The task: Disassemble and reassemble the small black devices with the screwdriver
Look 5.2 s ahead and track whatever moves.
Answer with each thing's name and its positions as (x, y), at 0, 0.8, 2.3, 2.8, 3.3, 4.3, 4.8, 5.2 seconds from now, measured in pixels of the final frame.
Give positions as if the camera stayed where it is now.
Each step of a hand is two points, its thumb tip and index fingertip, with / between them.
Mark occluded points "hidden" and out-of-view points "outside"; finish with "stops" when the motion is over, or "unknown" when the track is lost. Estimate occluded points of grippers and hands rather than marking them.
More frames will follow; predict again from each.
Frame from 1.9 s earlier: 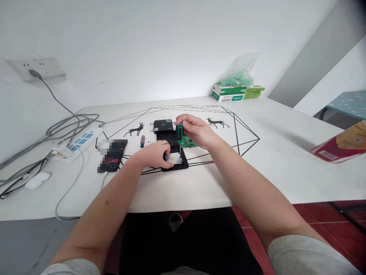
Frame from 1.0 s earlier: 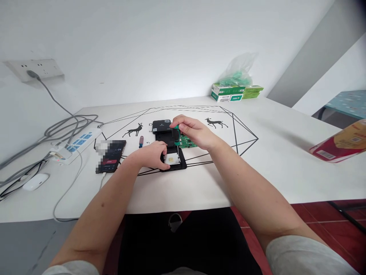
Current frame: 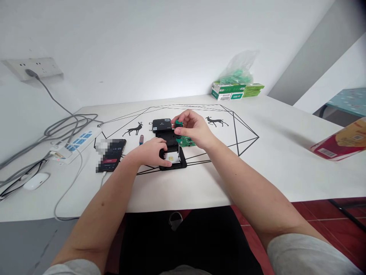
green and black screwdriver: (179, 135) (178, 134) (178, 129) (185, 127) (210, 124) (203, 127) (205, 128) (207, 130)
left hand: (171, 166)/(166, 155) (173, 163)/(166, 156) (169, 150)/(166, 153) (149, 140)/(149, 143) (148, 139)/(149, 143) (148, 141)/(149, 144) (148, 138)/(149, 142) (165, 162)/(164, 139)
right hand: (173, 131)/(182, 123) (177, 121)/(175, 121) (177, 118)/(186, 112) (187, 116)/(196, 109) (208, 123)/(212, 117) (202, 127)/(201, 125) stops

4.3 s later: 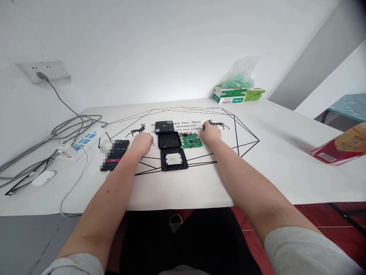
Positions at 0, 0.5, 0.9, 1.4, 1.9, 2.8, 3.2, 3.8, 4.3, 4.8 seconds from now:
green and black screwdriver: (204, 129) (206, 130) (208, 132) (212, 135) stops
silver metal plate with yellow pad: (173, 159) (173, 159) (173, 159) (173, 159) (172, 158) (171, 159) (174, 154) (188, 154) stops
left hand: (151, 142)/(151, 145) (151, 139)/(152, 143) (167, 163)/(166, 140) (167, 164)/(167, 145) (170, 161)/(167, 146) (167, 166)/(167, 149) (166, 166)/(167, 145) (168, 165)/(167, 145) (169, 163)/(168, 146) (169, 162)/(168, 146)
right hand: (204, 130)/(203, 127) (202, 130)/(201, 128) (204, 129)/(201, 127) (176, 140)/(174, 139) (174, 165)/(168, 160) (172, 165)/(170, 159) (178, 159)/(173, 153) (197, 163)/(189, 155) (195, 162)/(189, 156) (193, 150)/(191, 150)

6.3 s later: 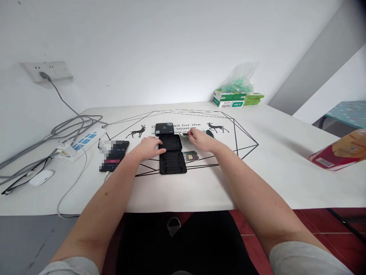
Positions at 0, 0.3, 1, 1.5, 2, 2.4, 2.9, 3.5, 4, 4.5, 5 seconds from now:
silver metal plate with yellow pad: (190, 156) (190, 156) (190, 156) (190, 156) (190, 156) (190, 156) (190, 156) (189, 157) (189, 155) (176, 155) (171, 163)
green circuit board: (186, 134) (181, 133) (167, 143) (171, 142) stops
left hand: (165, 149)/(162, 146) (166, 150)/(162, 147) (167, 150)/(163, 147) (165, 148)/(163, 145) (165, 148)/(164, 144) (163, 148)/(164, 142) (164, 151)/(165, 145) (164, 160)/(160, 139) (163, 165)/(160, 140) stops
right hand: (191, 136)/(191, 138) (184, 136)/(186, 137) (171, 148)/(169, 148) (176, 147)/(180, 147) (179, 148)/(179, 149) (180, 148)/(180, 151) (179, 148)/(180, 152) (192, 164)/(193, 154) (195, 165)/(191, 153) (180, 163)/(180, 155) (175, 170)/(178, 163)

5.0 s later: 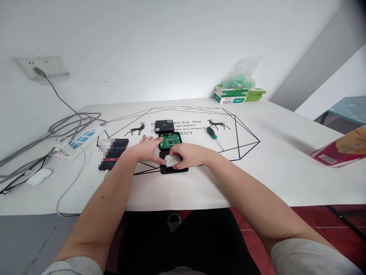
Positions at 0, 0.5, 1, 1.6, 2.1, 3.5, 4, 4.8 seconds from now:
green and black screwdriver: (213, 135) (213, 135) (213, 135) (208, 133) (205, 131) (176, 131) (184, 126) (184, 126)
left hand: (166, 164)/(163, 139) (166, 163)/(163, 139) (166, 163)/(162, 139) (158, 143)/(156, 131) (148, 142)/(152, 141) (154, 143)/(156, 141) (163, 140)/(163, 141) (162, 140)/(166, 140)
right hand: (175, 168)/(178, 161) (175, 170)/(176, 161) (175, 171)/(173, 161) (199, 124)/(201, 126) (199, 126)/(200, 128) (176, 133)/(179, 126) (185, 122)/(192, 118) (185, 122)/(192, 118)

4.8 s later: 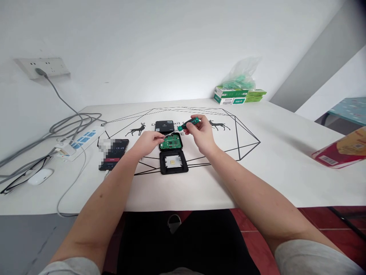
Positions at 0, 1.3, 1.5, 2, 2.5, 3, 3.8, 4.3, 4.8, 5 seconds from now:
green and black screwdriver: (184, 127) (167, 139) (167, 139) (167, 140) (170, 139) (174, 136) (168, 138) (166, 138) (168, 138) (164, 138)
left hand: (162, 140)/(166, 140) (164, 156)/(166, 159) (163, 156)/(166, 159) (163, 157)/(163, 159) (162, 158)/(165, 160) (167, 156)/(166, 157) (165, 157)/(166, 161) (163, 158)/(165, 159) (152, 140)/(153, 144) (150, 139)/(151, 141)
right hand: (185, 122)/(192, 118) (165, 138)/(162, 121) (167, 137)/(163, 122) (165, 141)/(164, 126) (168, 139)/(170, 124) (172, 137)/(176, 119) (169, 138)/(165, 120) (164, 140)/(161, 125) (165, 135)/(163, 125) (167, 131)/(161, 126)

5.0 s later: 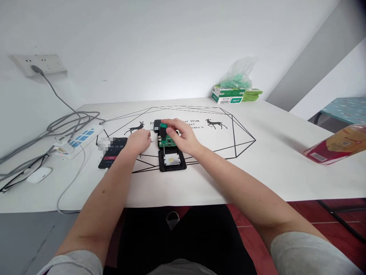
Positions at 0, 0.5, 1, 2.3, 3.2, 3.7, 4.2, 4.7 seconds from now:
green and black screwdriver: (163, 136) (165, 136) (164, 137) (167, 135) (167, 136) (171, 135) (167, 136) (166, 136)
left hand: (149, 137)/(150, 139) (148, 139)/(149, 140) (148, 141)/(153, 141) (148, 139)/(151, 138) (151, 137)/(152, 139) (159, 136)/(157, 139) (156, 138)/(160, 137) (158, 141)/(161, 141)
right hand: (166, 130)/(160, 124) (157, 129)/(165, 125) (168, 128)/(161, 124) (169, 126)/(167, 123) (169, 127)/(164, 124) (165, 131)/(173, 125) (167, 131)/(164, 124) (168, 130)/(163, 122)

